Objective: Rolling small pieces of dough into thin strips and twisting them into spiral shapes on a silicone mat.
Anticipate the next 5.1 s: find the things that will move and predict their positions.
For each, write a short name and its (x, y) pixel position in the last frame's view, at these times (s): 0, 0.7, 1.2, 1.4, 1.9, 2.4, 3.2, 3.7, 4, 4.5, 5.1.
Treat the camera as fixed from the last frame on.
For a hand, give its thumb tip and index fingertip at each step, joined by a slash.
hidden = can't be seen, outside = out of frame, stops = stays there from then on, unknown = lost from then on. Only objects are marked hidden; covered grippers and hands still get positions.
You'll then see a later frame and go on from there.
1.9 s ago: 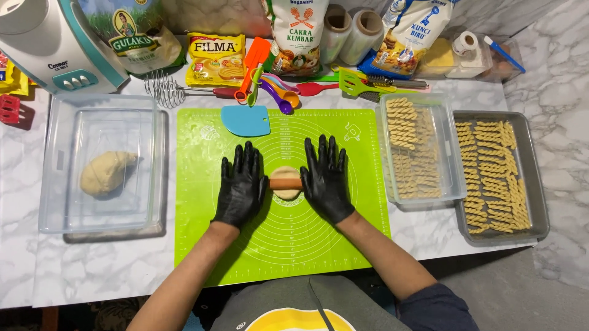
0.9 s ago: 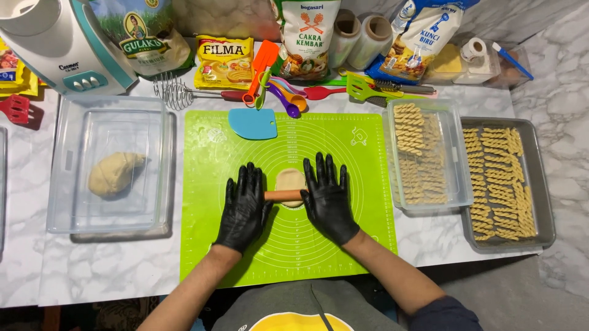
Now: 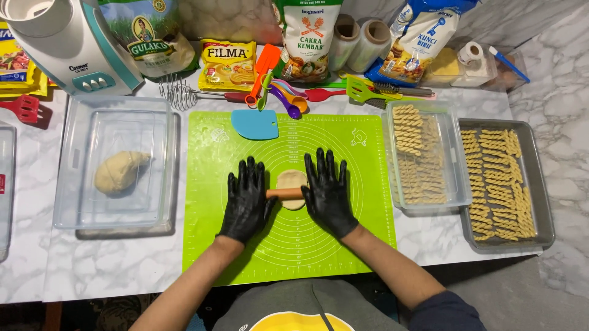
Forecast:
wooden rolling pin: (285, 193) (288, 179) (288, 186) (290, 198) (290, 195) (295, 214) (345, 171) (338, 172) (339, 174) (295, 201) (292, 170)
flat piece of dough: (292, 189) (292, 185) (292, 183) (293, 186) (293, 187) (293, 188) (307, 198) (302, 184) (306, 185) (293, 191) (289, 187)
left hand: (276, 196)/(262, 166) (271, 166)/(263, 138) (274, 186)/(267, 157) (274, 208)/(266, 179) (275, 197)/(268, 169) (281, 215)/(272, 209) (308, 188)/(305, 182) (297, 190)/(281, 182) (296, 185)/(292, 184) (270, 185)/(263, 164) (274, 147)/(266, 117)
right hand: (303, 186)/(307, 155) (303, 159)/(312, 129) (305, 180)/(315, 151) (307, 199)/(314, 169) (306, 194)/(311, 165) (313, 223)/(309, 208) (359, 194)/(361, 178) (355, 193)/(356, 173) (354, 194)/(354, 175) (319, 206)/(311, 190) (308, 137)/(319, 109)

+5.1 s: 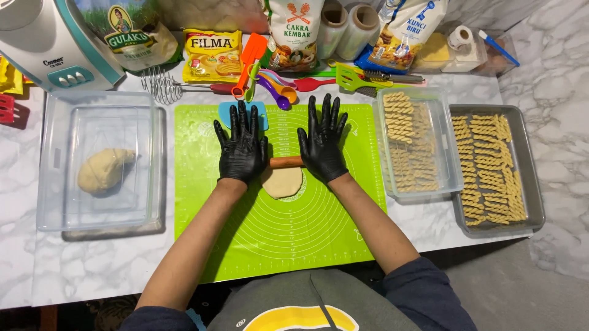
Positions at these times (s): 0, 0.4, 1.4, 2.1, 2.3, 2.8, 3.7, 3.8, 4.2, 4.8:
wooden rolling pin: (284, 162) (285, 174) (284, 183) (288, 206) (286, 199) (285, 213) (283, 181) (281, 172) (280, 166) (280, 155)
left hand: (266, 139)/(257, 109) (269, 163)/(259, 133) (269, 180)/(257, 155) (272, 219)/(260, 193) (271, 206)/(259, 179) (274, 233)/(261, 204) (270, 174)/(258, 144) (266, 153)/(254, 123) (265, 146)/(252, 117) (265, 129)/(254, 101)
right hand: (300, 128)/(310, 98) (301, 154)/(307, 125) (302, 173)/(304, 147) (307, 211)/(309, 182) (304, 197)/(306, 169) (304, 223)/(307, 192) (294, 168)/(299, 137) (292, 149)/(299, 118) (292, 141)/(302, 111) (292, 123)/(303, 96)

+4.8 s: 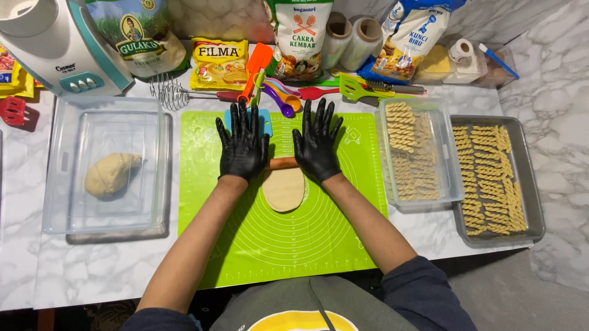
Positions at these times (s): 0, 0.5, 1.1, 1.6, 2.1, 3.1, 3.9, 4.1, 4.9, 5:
wooden rolling pin: (283, 163) (286, 191) (280, 217) (323, 201) (351, 171) (285, 203) (285, 181) (285, 160) (283, 154) (284, 162)
flat piece of dough: (283, 186) (286, 186) (285, 188) (284, 191) (295, 202) (287, 188) (286, 184) (284, 183) stops
left hand: (268, 137)/(257, 109) (273, 190)/(263, 162) (273, 236)/(268, 209) (286, 170)/(289, 153) (307, 186)/(304, 180) (274, 209)/(254, 181) (268, 171)/(256, 141) (264, 130)/(252, 101) (262, 124)/(249, 96) (265, 142)/(254, 112)
right hand: (295, 132)/(306, 105) (301, 187)/(308, 161) (305, 224)/(310, 202) (343, 216)/(336, 203) (362, 199)/(358, 188) (314, 194)/(311, 172) (310, 158)/(319, 131) (310, 121)/(326, 96) (304, 115)/(319, 90) (302, 135)/(315, 109)

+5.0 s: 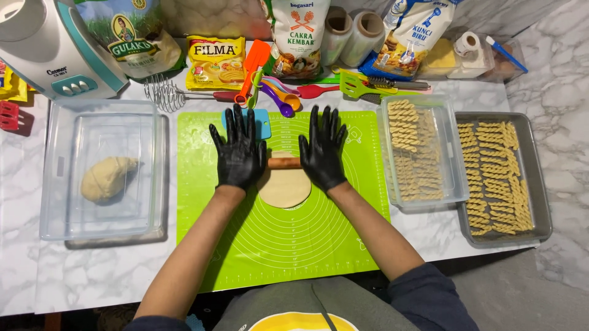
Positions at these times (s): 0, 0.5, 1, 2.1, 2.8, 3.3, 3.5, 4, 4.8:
wooden rolling pin: (283, 163) (282, 166) (284, 196) (281, 217) (283, 181) (277, 154) (281, 169) (279, 154) (281, 191)
left hand: (263, 142)/(251, 112) (263, 152)/(250, 126) (268, 207)/(254, 180) (268, 239)/(258, 213) (267, 168)/(251, 136) (257, 117)/(243, 88) (265, 150)/(250, 119) (261, 124)/(247, 94) (261, 175)/(245, 148)
right hand: (301, 135)/(314, 107) (300, 143)/(306, 118) (307, 198)/(309, 171) (309, 234)/(311, 207) (301, 156)/(309, 127) (298, 113)/(316, 87) (299, 145)/(312, 117) (296, 121)/(309, 94) (302, 170)/(306, 145)

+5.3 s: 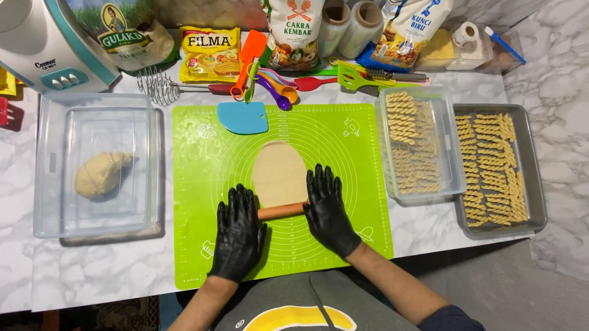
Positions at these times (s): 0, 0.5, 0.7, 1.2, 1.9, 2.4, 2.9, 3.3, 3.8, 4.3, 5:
wooden rolling pin: (278, 211) (279, 203) (279, 221) (287, 233) (353, 168) (361, 165) (320, 177) (324, 174) (327, 157) stops
flat piece of dough: (280, 177) (280, 178) (280, 180) (280, 180) (286, 189) (294, 184) (279, 180) (279, 179) (279, 180) (287, 195) (250, 198)
left hand: (265, 223)/(251, 194) (263, 207)/(254, 176) (264, 241)/(254, 209) (242, 177)/(240, 157) (293, 159)/(285, 155) (270, 177)/(266, 161) (254, 176)/(242, 173) (260, 166)/(250, 165) (264, 168)/(251, 166) (282, 188)/(278, 180) (225, 185)/(218, 178)
right hand: (304, 202)/(306, 171) (303, 190)/(305, 160) (306, 221)/(310, 191) (311, 228)/(309, 213) (360, 190)/(355, 181) (365, 191)/(359, 180) (339, 193)/(340, 183) (341, 193)/(342, 182) (344, 178)/(347, 170) (289, 189)/(290, 160) (268, 180)/(271, 177)

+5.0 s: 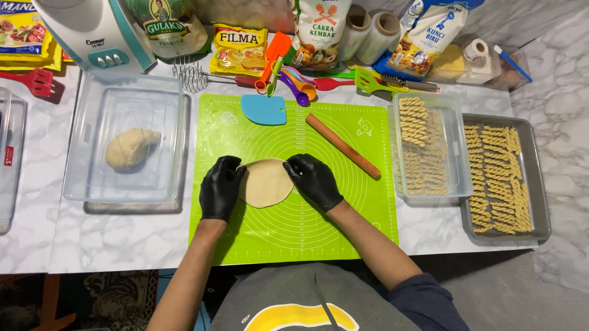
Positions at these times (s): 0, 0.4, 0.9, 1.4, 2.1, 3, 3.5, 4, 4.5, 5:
wooden rolling pin: (343, 146) (343, 146) (266, 194) (265, 186) (263, 165) (259, 150) (257, 145) (261, 171) (261, 154) (262, 175)
left hand: (244, 168)/(238, 161) (247, 180)/(241, 159) (244, 193)/(234, 165) (247, 180)/(232, 152) (240, 143)/(227, 116) (235, 124)/(220, 95) (233, 120)/(217, 91) (246, 173)/(231, 145) (244, 138)/(229, 111) (244, 183)/(236, 155)
right hand: (286, 166)/(289, 164) (326, 156)/(336, 137) (295, 198)/(295, 183) (287, 161)/(294, 133) (285, 132)/(298, 106) (278, 115)/(292, 89) (275, 110)/(288, 83) (282, 168)/(290, 138) (278, 130)/(287, 102) (287, 178)/(288, 150)

